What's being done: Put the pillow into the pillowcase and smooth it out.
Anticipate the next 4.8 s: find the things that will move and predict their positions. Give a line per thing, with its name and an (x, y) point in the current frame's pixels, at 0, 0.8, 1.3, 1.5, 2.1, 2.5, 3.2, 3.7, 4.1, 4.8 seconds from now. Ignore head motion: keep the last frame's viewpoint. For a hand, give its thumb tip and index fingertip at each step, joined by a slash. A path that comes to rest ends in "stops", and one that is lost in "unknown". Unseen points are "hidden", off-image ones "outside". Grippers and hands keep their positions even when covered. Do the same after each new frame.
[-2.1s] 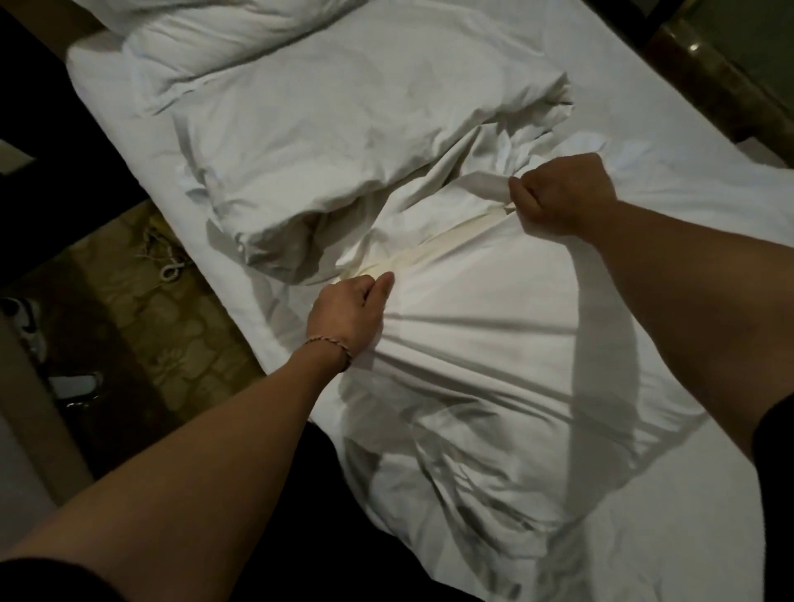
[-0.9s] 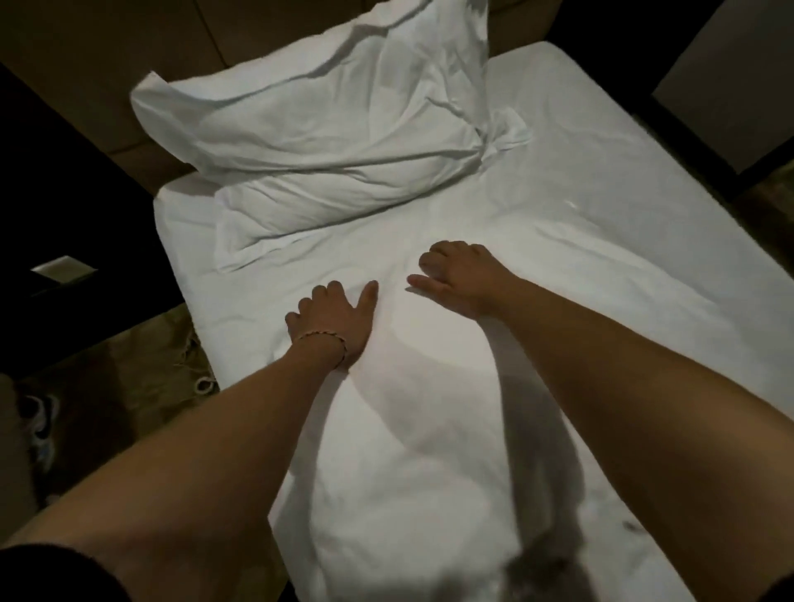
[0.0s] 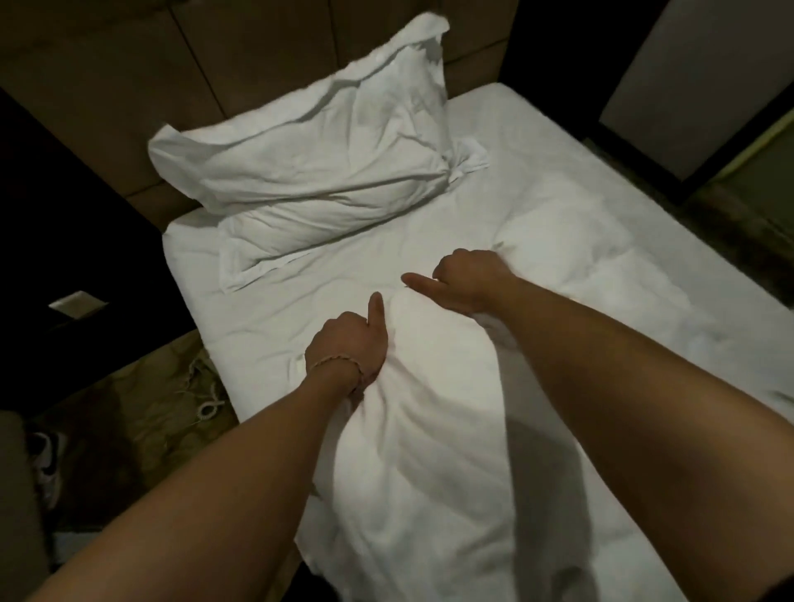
pillow in white pillowcase: (465, 397) outside outside outside outside outside outside outside outside outside
right hand: (406, 279)/(453, 297) outside outside outside outside outside outside outside outside outside

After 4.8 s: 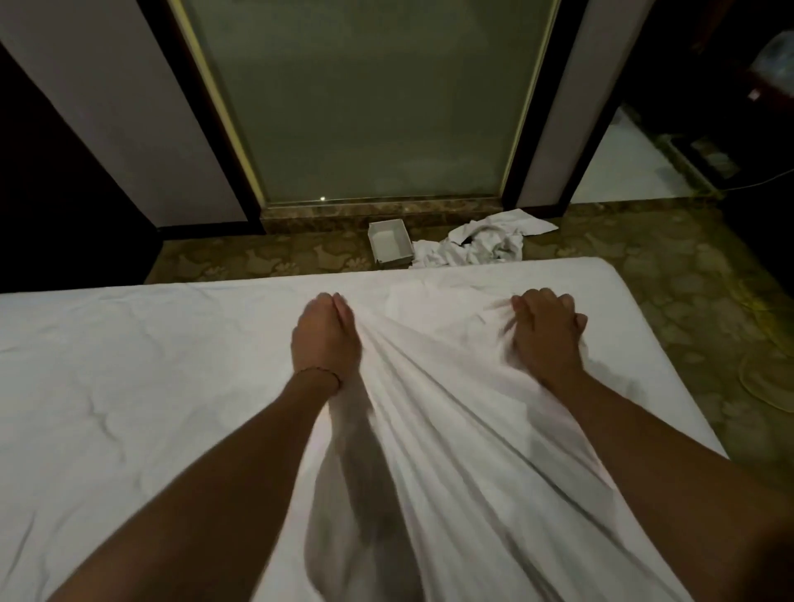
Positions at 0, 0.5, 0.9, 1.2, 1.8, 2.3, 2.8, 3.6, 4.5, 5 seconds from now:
pillow in white pillowcase: (453, 434) (451, 446) (428, 466) (415, 490) (407, 544) (395, 560) outside outside outside outside
left hand: (337, 297)/(339, 318) (335, 364)/(320, 380) (312, 418)/(289, 431) (295, 452)/(268, 441) (251, 504)/(245, 526) (190, 560)/(180, 567) outside outside outside outside
right hand: (523, 300)/(522, 314) (534, 319)/(536, 328) (482, 317)/(498, 311) (338, 463)/(350, 412) (351, 507)/(362, 423) (383, 487)/(396, 413) outside/(334, 574) outside outside outside

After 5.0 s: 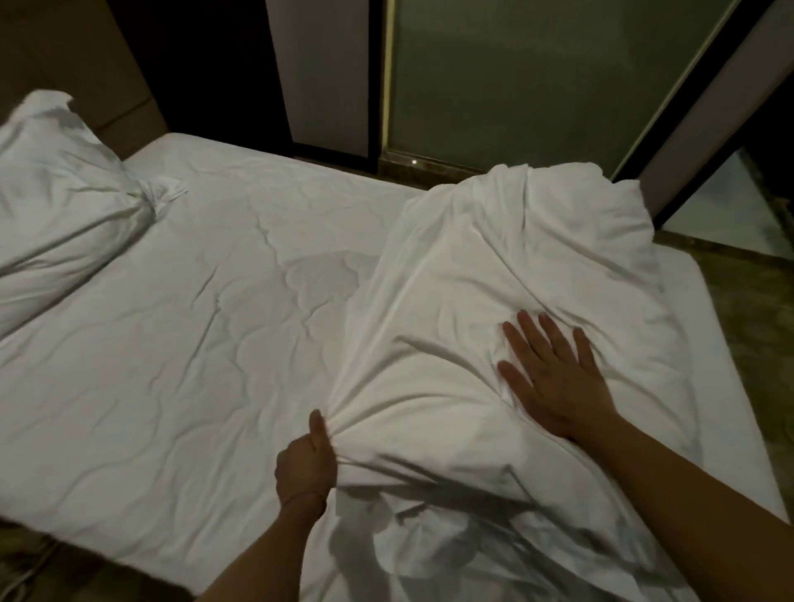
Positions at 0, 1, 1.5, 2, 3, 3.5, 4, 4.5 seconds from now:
pillow in white pillowcase: (509, 354) (544, 313) (537, 259) (533, 254) (538, 240) (541, 253) (556, 257) (569, 261)
left hand: (311, 411)/(326, 458) (559, 223)/(531, 228) (529, 163)/(514, 173) (499, 165)/(491, 173) (497, 137)/(495, 151) (509, 151)/(496, 162) (551, 163)/(539, 158) (550, 157)/(524, 155)
right hand: (510, 363)/(512, 323) (653, 281)/(640, 289) (582, 151)/(589, 148) (600, 161)/(596, 175) (614, 132)/(610, 141) (622, 175)/(616, 195) (660, 188)/(648, 200) (698, 212)/(684, 227)

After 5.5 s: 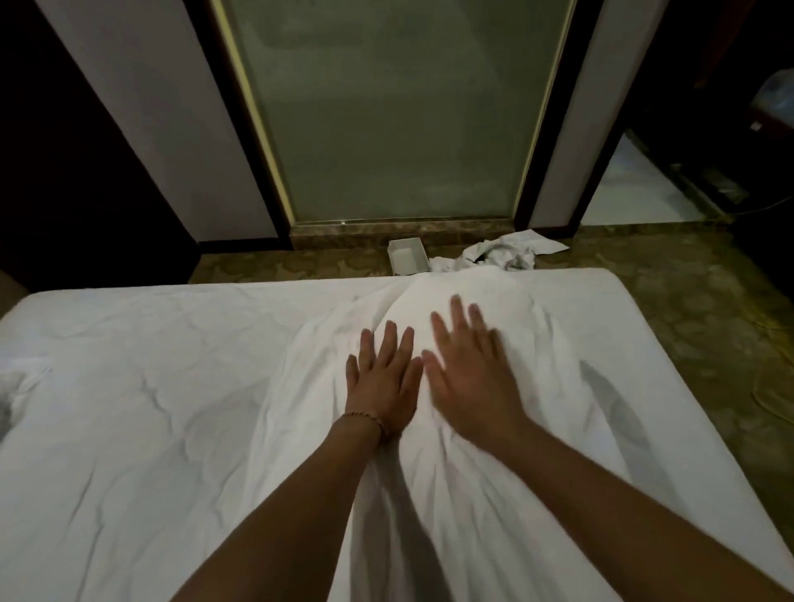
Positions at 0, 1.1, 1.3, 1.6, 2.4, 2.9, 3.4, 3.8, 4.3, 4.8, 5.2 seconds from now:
pillow in white pillowcase: (428, 434) (434, 582) (435, 601) outside outside outside outside outside outside outside outside
left hand: (417, 362)/(408, 327) outside/(269, 599) outside outside outside outside outside outside outside outside/(370, 597) outside
right hand: (432, 348)/(441, 304) (466, 572)/(481, 489) (469, 584)/(484, 501) (463, 583)/(479, 503) outside/(487, 530) outside/(489, 546) outside/(491, 551) outside/(491, 566) outside/(493, 589) outside/(410, 593) outside/(528, 601)

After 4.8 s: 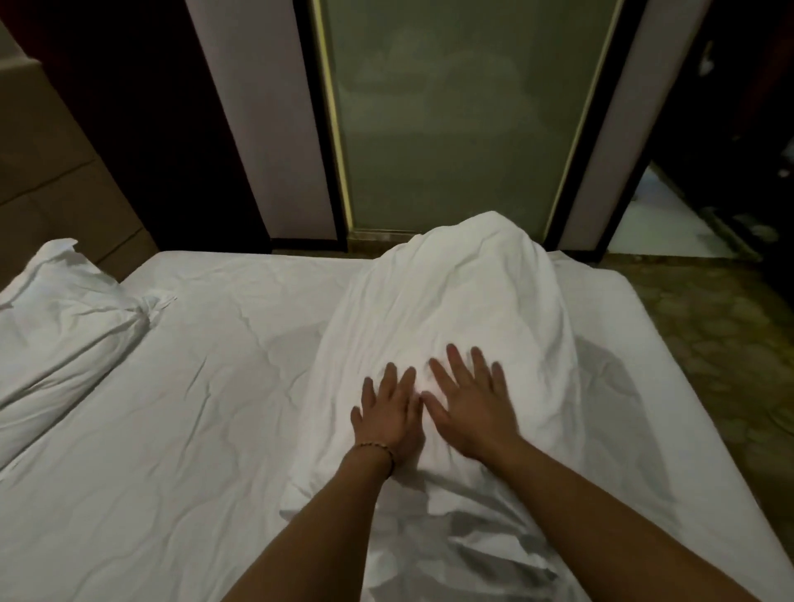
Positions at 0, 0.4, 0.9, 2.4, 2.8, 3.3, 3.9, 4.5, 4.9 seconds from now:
pillow in white pillowcase: (440, 391) (456, 388) (452, 354) (457, 317) (452, 319) (446, 319) (443, 331) (441, 321) (447, 335)
left hand: (419, 391)/(410, 366) (454, 419)/(444, 385) (442, 380)/(441, 341) (405, 256)/(404, 262) (387, 266)/(383, 277) (364, 248)/(362, 258) (353, 305)/(351, 313) (426, 250)/(424, 248) (442, 276)/(433, 260)
right hand: (425, 392)/(434, 355) (478, 424)/(503, 381) (461, 356)/(489, 330) (462, 276)/(473, 259) (462, 276)/(473, 258) (457, 276)/(468, 257) (456, 278)/(468, 259) (452, 269)/(461, 252) (495, 287)/(509, 273)

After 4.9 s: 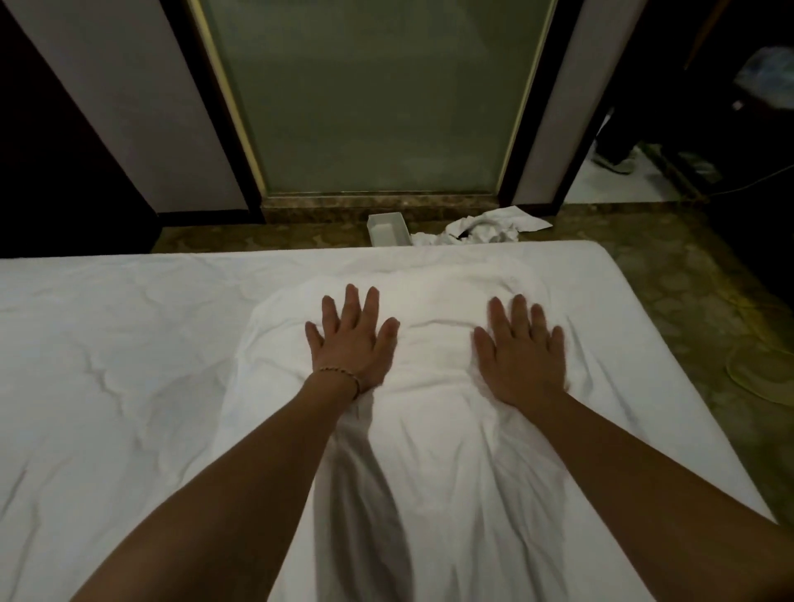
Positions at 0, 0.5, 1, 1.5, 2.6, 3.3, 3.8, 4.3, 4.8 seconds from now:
pillow in white pillowcase: (409, 422) (428, 520) (426, 547) (415, 544) (430, 551) (440, 439) (422, 426) (424, 496) (430, 572)
left hand: (392, 321)/(374, 288) (370, 508)/(341, 442) outside/(347, 524) (314, 539)/(263, 523) (400, 585)/(380, 513) (422, 372)/(403, 332) (417, 377)/(391, 337) (391, 468)/(370, 417) outside/(325, 553)
right hand: (480, 332)/(496, 301) (538, 494)/(540, 441) (442, 560)/(452, 488) (458, 530)/(477, 450) outside/(506, 523) (493, 407)/(521, 360) (488, 411)/(521, 369) (418, 499)/(438, 440) outside/(511, 565)

